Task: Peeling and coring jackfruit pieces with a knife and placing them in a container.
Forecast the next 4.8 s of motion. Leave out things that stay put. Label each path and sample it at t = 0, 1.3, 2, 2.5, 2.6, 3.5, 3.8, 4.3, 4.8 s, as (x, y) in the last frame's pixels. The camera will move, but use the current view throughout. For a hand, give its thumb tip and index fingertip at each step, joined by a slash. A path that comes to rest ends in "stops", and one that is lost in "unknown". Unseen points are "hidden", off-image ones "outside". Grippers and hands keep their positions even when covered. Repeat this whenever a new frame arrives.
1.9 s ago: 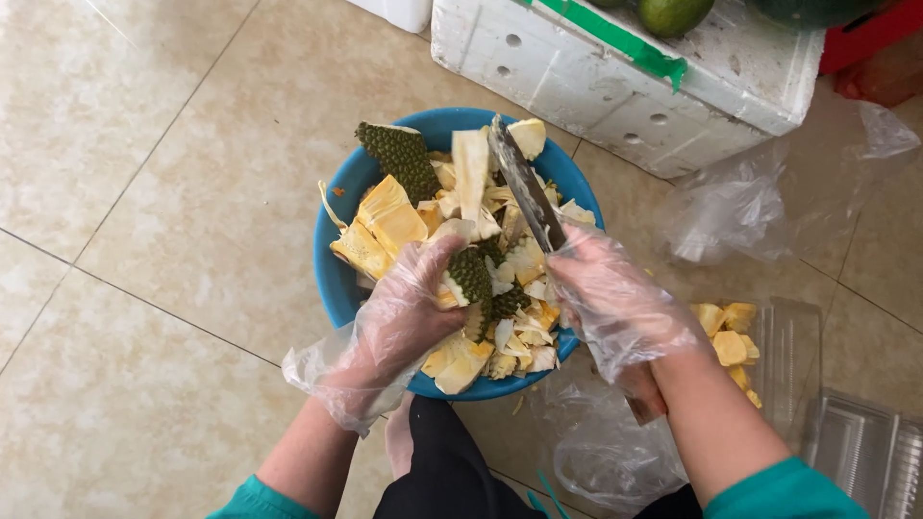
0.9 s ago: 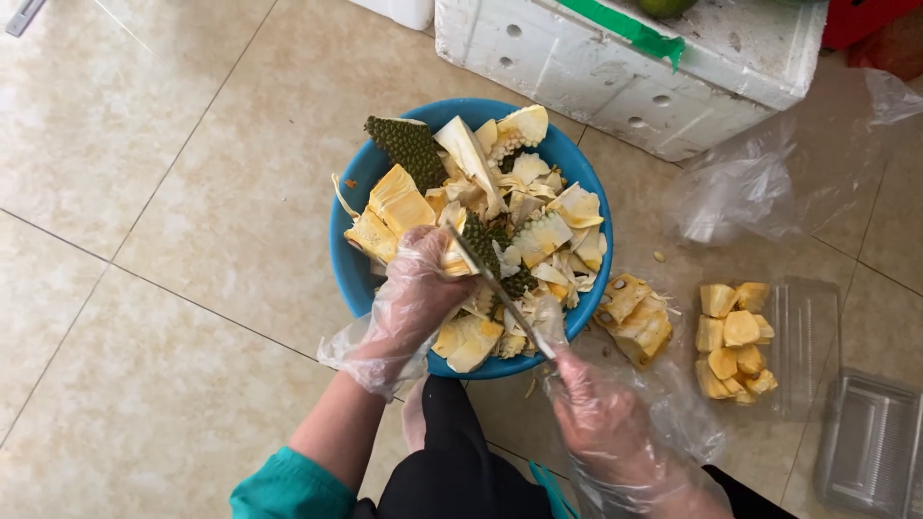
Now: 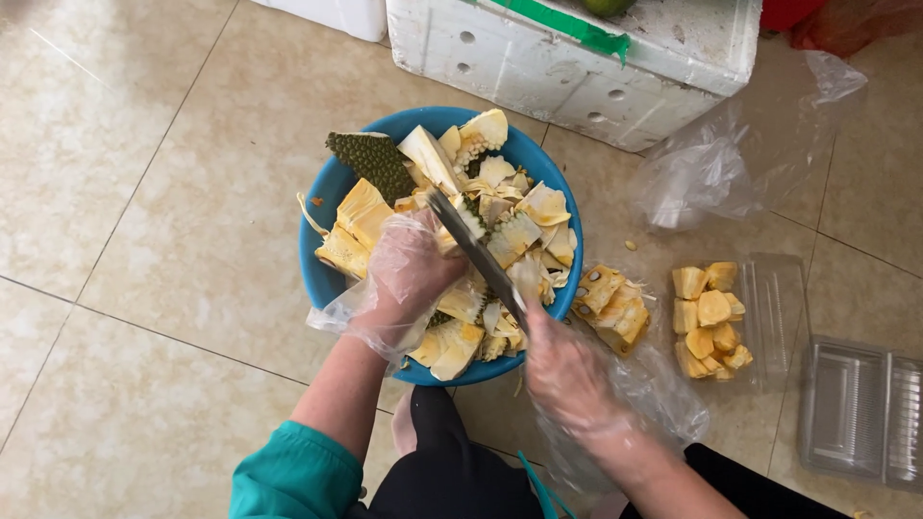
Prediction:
large kitchen knife: (493, 277) (476, 267) (495, 295) (490, 317) (486, 310) (482, 292) (482, 296) (505, 284) (522, 300)
large jackfruit wedge: (453, 252) (453, 257) (454, 268) (471, 269) (469, 267) (455, 269) (452, 267) (458, 300) (471, 306)
left hand: (487, 248)/(453, 237) (468, 272)/(456, 254) (462, 294)/(439, 261) (464, 255)/(453, 245) (470, 259)/(458, 246) (458, 270)/(440, 244) (467, 267)/(443, 242) (457, 315)/(431, 269) (462, 338)/(440, 295)
right hand: (519, 308)/(511, 263) (520, 315)/(483, 270) (532, 352)/(514, 298) (543, 374)/(508, 325) (537, 364)/(503, 319) (509, 306)/(472, 271) (519, 312)/(485, 275) (543, 321)/(512, 261) (577, 386)/(562, 340)

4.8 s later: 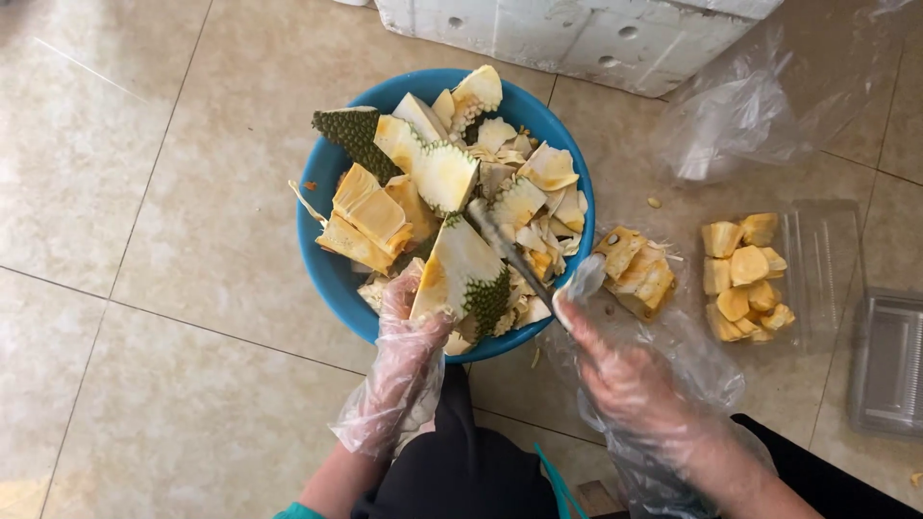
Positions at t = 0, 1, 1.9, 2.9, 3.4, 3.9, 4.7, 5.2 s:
large kitchen knife: (522, 268) (532, 310) (537, 254) (499, 275) (506, 247) (543, 269) (461, 272) (478, 268)
large jackfruit wedge: (461, 280) (482, 253) (474, 266) (479, 268) (478, 271) (469, 260) (491, 264) (491, 263)
left hand: (452, 314)/(431, 270) (513, 305)/(490, 245) (471, 304)/(449, 257) (483, 303)/(463, 264) (480, 303)/(454, 261) (435, 268)/(432, 247) (463, 273)/(462, 239) (469, 270)/(441, 234)
right hand: (585, 354)/(565, 307) (615, 379)/(558, 355) (578, 340)/(570, 275) (574, 337)/(522, 302) (577, 306)/(523, 267) (588, 347)/(568, 286) (552, 369)/(492, 320) (570, 352)/(508, 306)

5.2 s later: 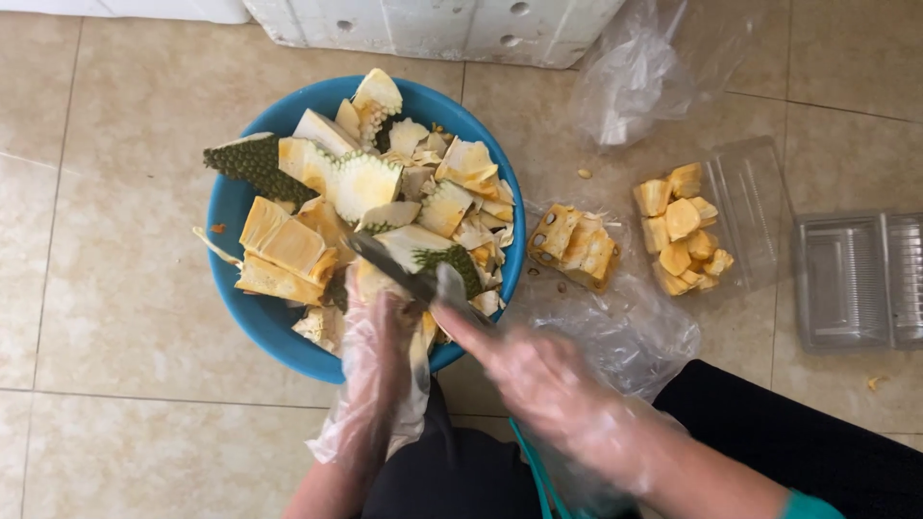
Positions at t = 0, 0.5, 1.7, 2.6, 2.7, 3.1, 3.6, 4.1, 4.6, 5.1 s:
large kitchen knife: (411, 283) (443, 290) (463, 294) (445, 262) (430, 270) (424, 272) (447, 318) (453, 331) (444, 307) (452, 278)
large jackfruit wedge: (418, 277) (423, 276) (424, 285) (400, 302) (377, 309) (371, 298) (384, 313) stops
left hand: (393, 291)/(364, 256) (396, 282)/(368, 245) (409, 260)/(405, 248) (390, 319)/(352, 266) (378, 325)/(323, 278) (384, 292)/(325, 276) (375, 312)/(389, 295) (355, 303)/(372, 284) (377, 292)/(390, 291) (360, 299)/(379, 300)
right hand: (522, 347)/(447, 316) (527, 338)/(464, 311) (515, 334)/(476, 290) (539, 311)/(471, 285) (534, 303)/(455, 301) (490, 302)/(440, 268) (564, 333)/(487, 355) (561, 358)/(484, 360) (530, 337)/(468, 320) (520, 304)/(455, 278)

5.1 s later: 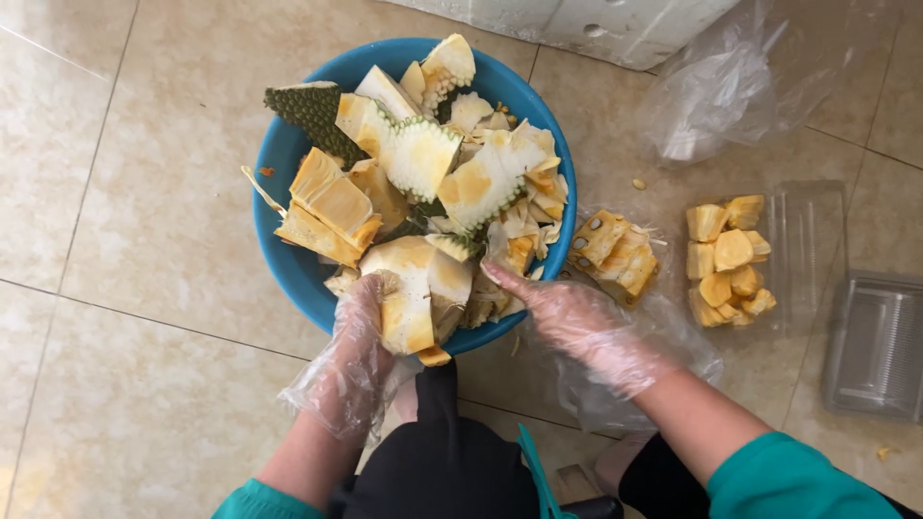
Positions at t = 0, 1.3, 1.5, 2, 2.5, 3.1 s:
large kitchen knife: (486, 270) (483, 292) (506, 259) (504, 243) (491, 193) (458, 201)
large jackfruit wedge: (418, 293) (328, 307) (320, 312) (293, 281) (274, 284) (291, 283)
left hand: (396, 274)/(411, 278) (303, 311)/(337, 300) (286, 318)/(318, 286) (244, 299)/(293, 263) (219, 315)/(260, 267) (214, 283)/(267, 248)
right hand: (551, 309)/(489, 270) (526, 351)/(500, 298) (534, 336)/(536, 268) (545, 321)/(531, 259) (531, 268)/(536, 270) (515, 279)/(471, 202)

